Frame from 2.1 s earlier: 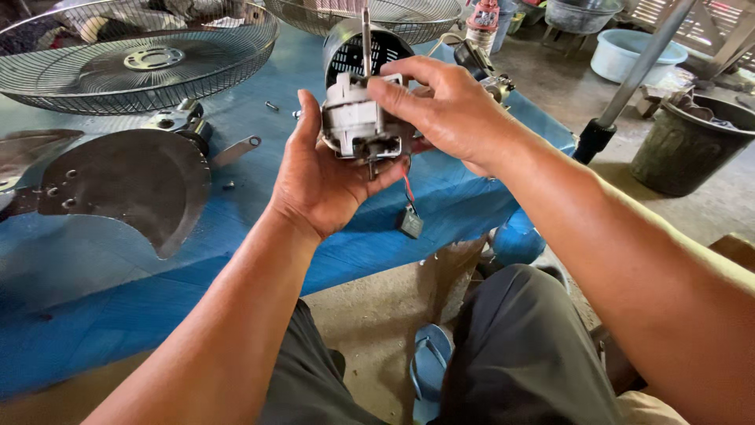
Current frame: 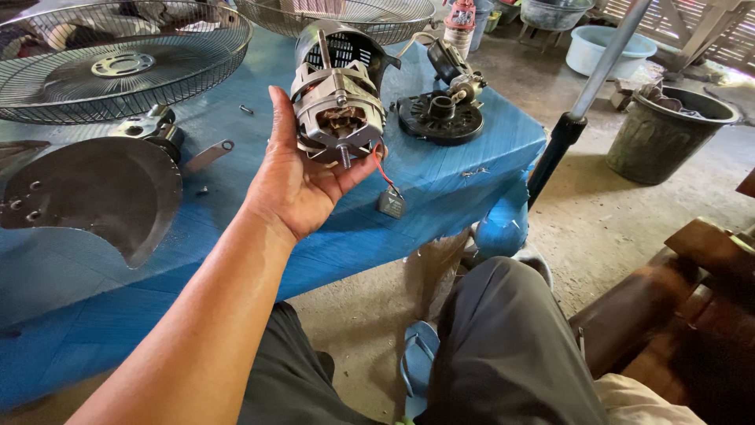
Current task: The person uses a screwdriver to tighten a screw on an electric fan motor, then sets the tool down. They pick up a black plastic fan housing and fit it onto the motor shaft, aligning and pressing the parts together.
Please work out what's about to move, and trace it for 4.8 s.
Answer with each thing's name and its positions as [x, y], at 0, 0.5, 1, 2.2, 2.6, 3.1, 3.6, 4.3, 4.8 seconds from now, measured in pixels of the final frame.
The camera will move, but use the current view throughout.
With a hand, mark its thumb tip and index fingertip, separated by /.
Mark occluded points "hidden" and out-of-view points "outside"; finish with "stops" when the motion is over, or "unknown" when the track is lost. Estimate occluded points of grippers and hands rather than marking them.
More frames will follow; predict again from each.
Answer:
silver electric fan motor: [339, 109] [337, 111] [337, 112] [338, 107] [342, 108] [329, 115] [322, 125] stops
left hand: [271, 90]/[345, 97] [271, 93]/[344, 97] [272, 94]/[347, 101] [269, 89]/[347, 97] [272, 89]/[340, 90] [259, 87]/[341, 89] [240, 83]/[340, 87] [249, 80]/[337, 85] [252, 81]/[338, 84]

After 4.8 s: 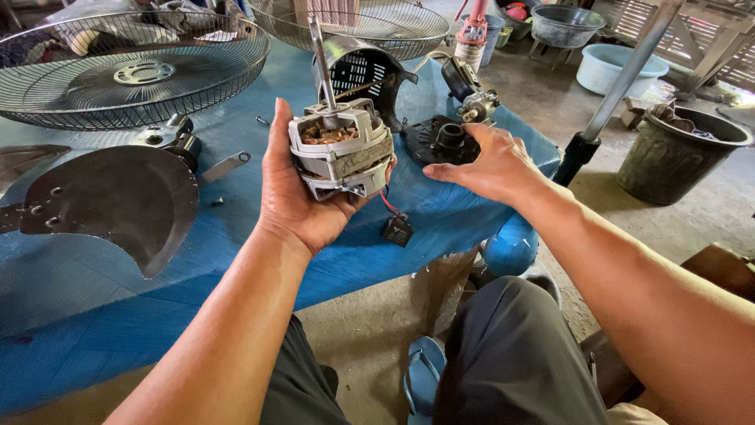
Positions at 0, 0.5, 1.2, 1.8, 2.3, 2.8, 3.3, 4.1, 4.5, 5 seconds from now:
silver electric fan motor: [341, 149] [342, 147] [343, 154] [344, 153] [345, 153] [346, 152] [353, 155] stops
round black plastic fan housing plate: [442, 141] [448, 137] [480, 63] [455, 60] [447, 39] [404, 27] [385, 24] [405, 36] [400, 46] [373, 20]
left hand: [271, 101]/[354, 105] [274, 98]/[357, 103] [277, 103]/[355, 110] [279, 103]/[357, 108] [279, 103]/[358, 110] [280, 101]/[360, 111] [286, 102]/[356, 111] [288, 101]/[358, 113] stops
right hand: [426, 173]/[454, 136] [439, 164]/[461, 142] outside/[450, 56] [489, 49]/[466, 50] [443, 75]/[451, 46] [389, 48]/[399, 12] [378, 53]/[385, 19] outside/[400, 15] [442, 6]/[423, 6] [394, 36]/[408, 50]

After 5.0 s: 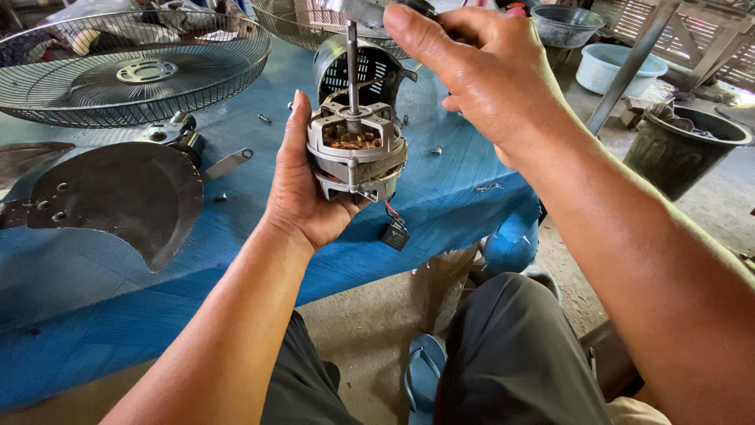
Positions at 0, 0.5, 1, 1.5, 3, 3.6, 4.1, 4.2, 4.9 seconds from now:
round black plastic fan housing plate: [375, 11] [389, 29] [383, 82] [393, 86] [389, 53] [394, 32] [380, 10] [380, 11] [372, 15]
right hand: [397, 26]/[410, 42] [378, 47]/[416, 60] [389, 103]/[430, 55] [396, 139]/[436, 43] [416, 82]/[447, 39] [422, 60]/[446, 24] [427, 37]/[426, 24] [430, 42]/[427, 21] [434, 44]/[422, 13]

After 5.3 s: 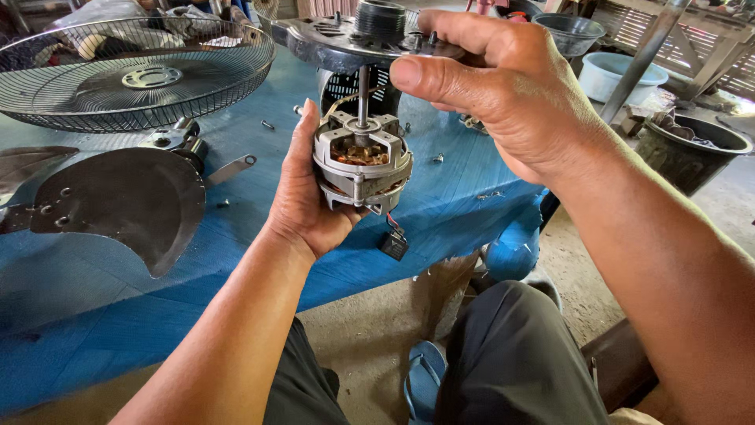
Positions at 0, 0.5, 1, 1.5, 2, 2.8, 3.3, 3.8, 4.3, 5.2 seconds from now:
silver electric fan motor: [361, 163] [361, 164] [362, 165] [365, 168] [365, 171] [366, 174] [367, 174] [370, 165] [372, 172] [375, 173]
round black plastic fan housing plate: [369, 40] [370, 48] [368, 67] [368, 89] [369, 107] [373, 116] [375, 117] [374, 96] [384, 118] [390, 112]
left hand: [303, 102]/[368, 115] [304, 102]/[369, 113] [305, 102]/[366, 113] [310, 110]/[364, 116] [307, 111]/[365, 117] [318, 113]/[366, 117] [304, 113]/[365, 117] [291, 108]/[373, 119] stops
right hand: [413, 74]/[417, 22] [408, 86]/[419, 27] [404, 103]/[417, 48] [395, 126]/[415, 60] [393, 143]/[413, 80] [399, 150]/[418, 97] [403, 147]/[421, 97] [426, 121]/[423, 99] [427, 148]/[429, 108] [438, 146]/[435, 89]

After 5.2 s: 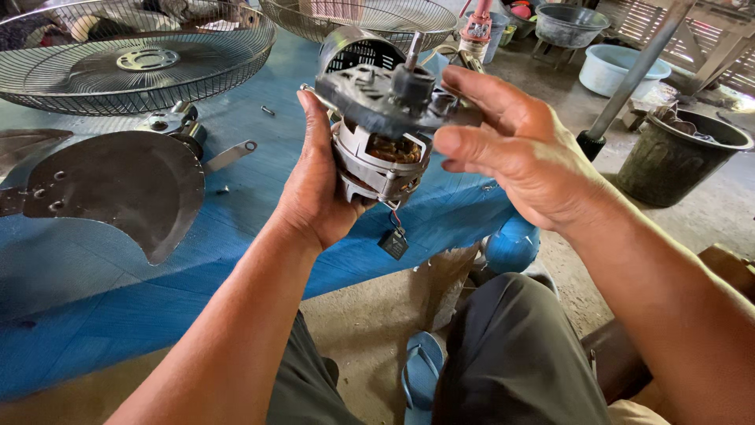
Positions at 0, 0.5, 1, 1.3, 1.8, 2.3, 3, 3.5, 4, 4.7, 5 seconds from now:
silver electric fan motor: [380, 163] [381, 160] [380, 166] [380, 168] [376, 173] [376, 178] [382, 159] [373, 176] [331, 148] [318, 156] [324, 168]
round black plastic fan housing plate: [399, 99] [397, 98] [396, 105] [397, 108] [399, 117] [399, 115] [399, 65] [393, 112] [342, 85] [325, 89] [341, 106]
left hand: [301, 95]/[380, 104] [301, 95]/[382, 108] [303, 95]/[376, 103] [303, 95]/[380, 105] [302, 96]/[382, 105] [303, 97]/[381, 103] [302, 96]/[385, 110] [304, 101]/[370, 103] [270, 80]/[316, 72] [271, 83]/[298, 85] [277, 82]/[305, 87]
right hand: [450, 135]/[446, 76] [457, 123]/[436, 88] [444, 137]/[438, 92] [441, 146]/[442, 90] [426, 165]/[439, 82] [426, 175]/[438, 69] [454, 103]/[449, 46] [415, 162]/[439, 68] [362, 144]/[389, 28] [347, 152]/[371, 31] [359, 171]/[377, 42]

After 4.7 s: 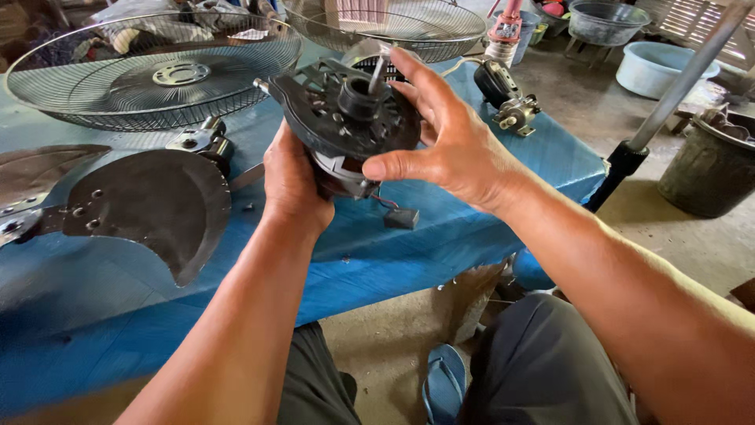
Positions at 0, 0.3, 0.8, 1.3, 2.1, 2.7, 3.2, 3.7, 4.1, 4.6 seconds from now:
silver electric fan motor: [342, 174] [348, 186] [346, 194] [344, 196] [344, 198] [346, 202] [346, 183] [343, 186] [345, 192] [342, 196]
round black plastic fan housing plate: [352, 111] [366, 127] [366, 134] [363, 136] [364, 139] [363, 140] [362, 144] [358, 147] [367, 145] [365, 150]
left hand: [297, 104]/[324, 104] [303, 103]/[330, 106] [305, 102]/[334, 108] [280, 88]/[338, 96] [280, 87]/[342, 102] [276, 91]/[331, 99] stops
right hand: [373, 174]/[397, 50] [385, 193]/[403, 61] [385, 208]/[401, 83] [384, 210]/[399, 94] [384, 209]/[405, 99] [387, 216]/[398, 89] [383, 223]/[395, 98] [381, 222]/[400, 96] [388, 220]/[406, 102] [391, 222]/[401, 104]

